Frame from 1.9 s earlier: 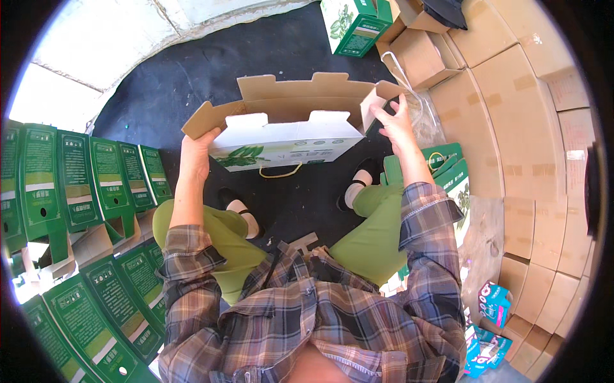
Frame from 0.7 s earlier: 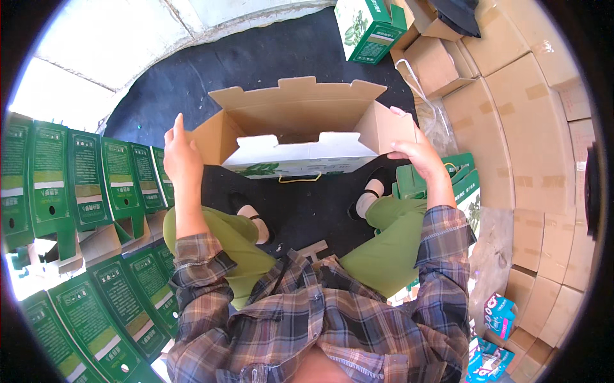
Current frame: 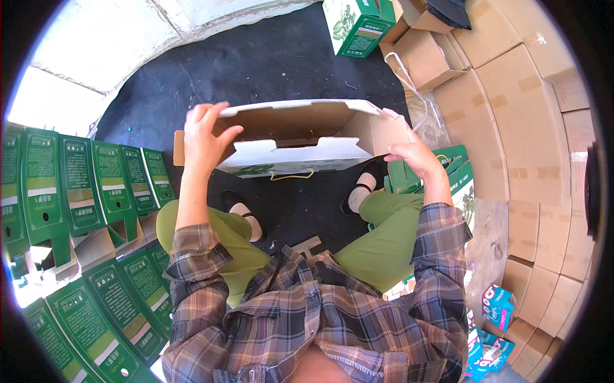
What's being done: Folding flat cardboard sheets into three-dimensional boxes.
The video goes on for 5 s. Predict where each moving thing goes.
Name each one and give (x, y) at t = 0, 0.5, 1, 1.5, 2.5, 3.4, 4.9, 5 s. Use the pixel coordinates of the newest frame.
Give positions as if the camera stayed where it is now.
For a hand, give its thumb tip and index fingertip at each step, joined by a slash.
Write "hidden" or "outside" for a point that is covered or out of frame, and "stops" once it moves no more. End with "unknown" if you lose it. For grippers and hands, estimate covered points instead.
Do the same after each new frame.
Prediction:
green and white radish gift box: (296, 139) (291, 141) (285, 139) (291, 136) (291, 141) (292, 111) (297, 147) (297, 147)
left hand: (236, 129)/(223, 96) (251, 169)/(241, 132) (179, 137)/(171, 116) (240, 142)/(231, 121) (262, 169)/(257, 143) (194, 132)/(204, 121) (244, 164)/(238, 148) (248, 173)/(242, 151)
right hand: (392, 147)/(385, 109) (361, 149)/(365, 110) (353, 141)/(350, 126) (357, 134)/(355, 115) (349, 152)/(352, 124) (394, 110)/(379, 115) (357, 135)/(352, 126) (355, 134)/(352, 127)

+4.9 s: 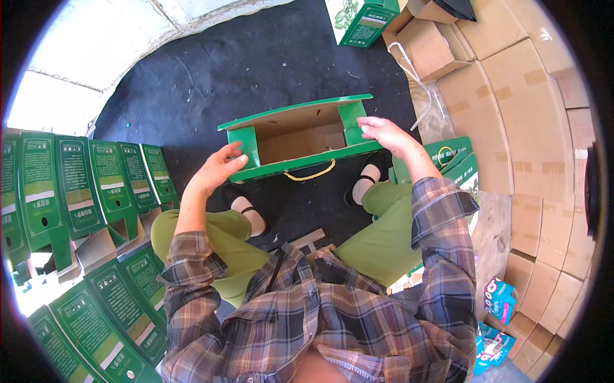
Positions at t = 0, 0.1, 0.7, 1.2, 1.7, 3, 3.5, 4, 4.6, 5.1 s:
green and white radish gift box: (299, 139) (300, 139) (297, 140) (300, 138) (299, 138) (291, 135) (286, 140) (286, 146) (295, 141) (306, 140)
stack of folded green boxes: (104, 316) (104, 316) (104, 316) (104, 316) (104, 316) (104, 316) (104, 316) (126, 311) (125, 315) (124, 320)
left hand: (245, 157)/(239, 141) (249, 167)/(243, 145) (246, 155)/(242, 133) (261, 176)/(258, 141) (260, 173)/(261, 140) (277, 172)/(269, 129) (186, 245)/(180, 244) (207, 261)/(196, 261) (190, 267)/(183, 267) (173, 267)/(167, 270)
right hand: (361, 126)/(356, 117) (359, 125)/(356, 118) (360, 147)/(355, 120) (360, 154)/(353, 121) (362, 155)/(353, 124) (353, 151)/(343, 127) (337, 159)/(323, 133) (329, 165)/(313, 140) (335, 154)/(324, 136) (345, 155)/(333, 136)

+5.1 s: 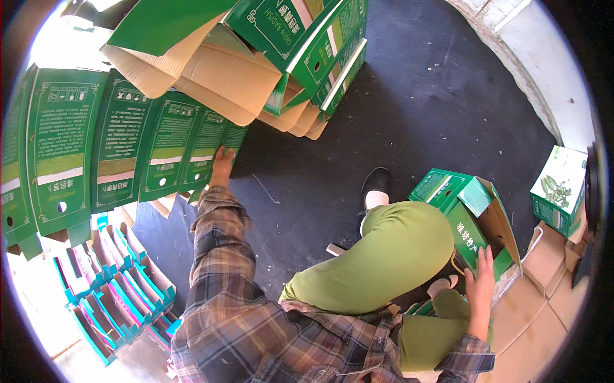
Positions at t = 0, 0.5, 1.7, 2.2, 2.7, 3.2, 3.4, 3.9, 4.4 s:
green and white radish gift box: (465, 218) (473, 224) (464, 228) (464, 233) (457, 242) (468, 235) (472, 234) (484, 236) (492, 226)
stack of folded green boxes: (278, 43) (278, 43) (215, 35) (193, 23) (215, 19) (167, 41) stops
left hand: (232, 147)/(224, 142) (248, 150)/(230, 143) (338, 85)/(329, 64) (305, 67)/(293, 49) (295, 71)/(280, 56) (374, 179)/(384, 167) (438, 192)/(451, 182) (452, 217)/(474, 203) (471, 221)/(488, 220)
right hand: (470, 270)/(483, 247) (473, 279)/(486, 254) (481, 267)/(484, 256) (486, 263)/(486, 259) (479, 266)/(483, 257) (473, 277)/(488, 252) (473, 275)/(490, 250) (472, 274)/(488, 252) (475, 280)/(492, 257)

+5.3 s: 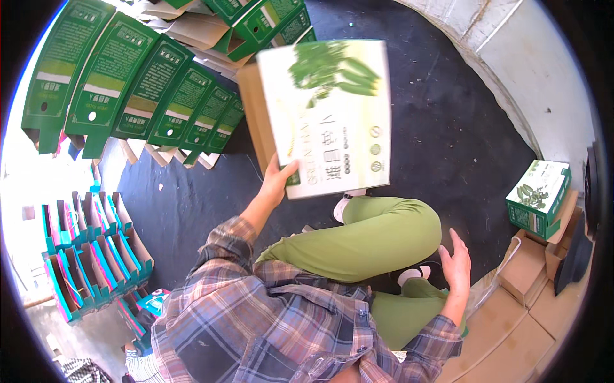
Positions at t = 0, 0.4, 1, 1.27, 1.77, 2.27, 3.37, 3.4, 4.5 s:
green and white radish gift box: (321, 120) (265, 161) (260, 155) (248, 155) (253, 150) (240, 108) stops
green and white radish gift box: (428, 380) (428, 380) (428, 380) (428, 380) (428, 380) (428, 380) outside outside (532, 158)
left hand: (297, 161)/(291, 147) (258, 189)/(265, 187) (253, 180)/(258, 182) (243, 178)/(251, 181) (240, 150)/(233, 144) (413, 66)/(425, 60) (400, 164)/(417, 161) (400, 163)/(417, 160) (365, 28)/(364, 26)
right hand: (443, 247)/(454, 227) (440, 243)/(450, 224) (435, 239)/(443, 222) (429, 226)/(441, 209) (454, 204)/(468, 188) (458, 335)/(461, 332) outside/(406, 382) outside (513, 284)/(519, 262)

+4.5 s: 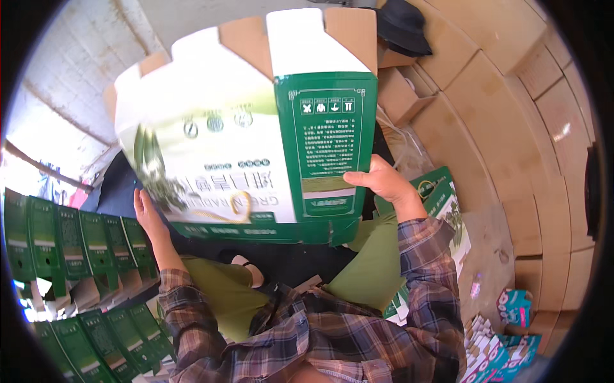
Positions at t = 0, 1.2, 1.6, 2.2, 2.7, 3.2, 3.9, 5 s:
green and white radish gift box: (251, 144) (263, 182) (270, 182) (256, 174) (254, 181) (263, 186) stops
left hand: (143, 190)/(141, 185) (187, 189)/(190, 177) (210, 198)/(207, 187) (188, 190)/(188, 185) (174, 202)/(157, 177) (221, 199)/(212, 182) (207, 195)/(196, 182) (247, 214)/(239, 191)
right hand: (345, 172)/(334, 160) (342, 134)/(354, 120) (330, 148)/(366, 122) (343, 155)/(345, 123) (344, 163)/(338, 133) (346, 170)/(340, 139) (324, 177)/(320, 165) (318, 192)/(308, 166)

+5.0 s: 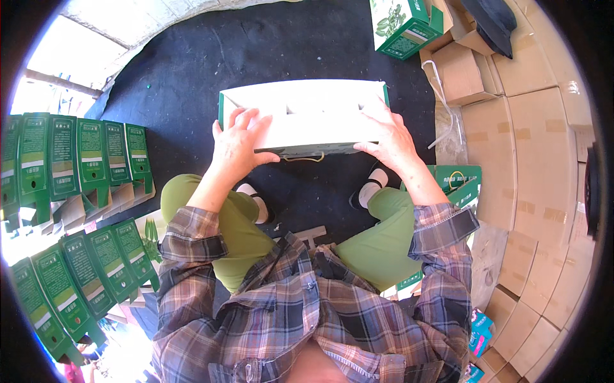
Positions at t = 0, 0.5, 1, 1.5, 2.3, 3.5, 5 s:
left hand: (271, 146)/(269, 117) (271, 153)/(267, 122) (269, 159)/(265, 129) (214, 102)/(233, 112) (217, 121)/(227, 121) (221, 119)/(230, 94) (237, 137)/(233, 91)
right hand: (362, 144)/(359, 111) (360, 137)/(365, 105) (359, 136)/(381, 92) (384, 110)/(372, 123) (385, 124)/(381, 115) (366, 132)/(381, 100) (359, 132)/(364, 101)

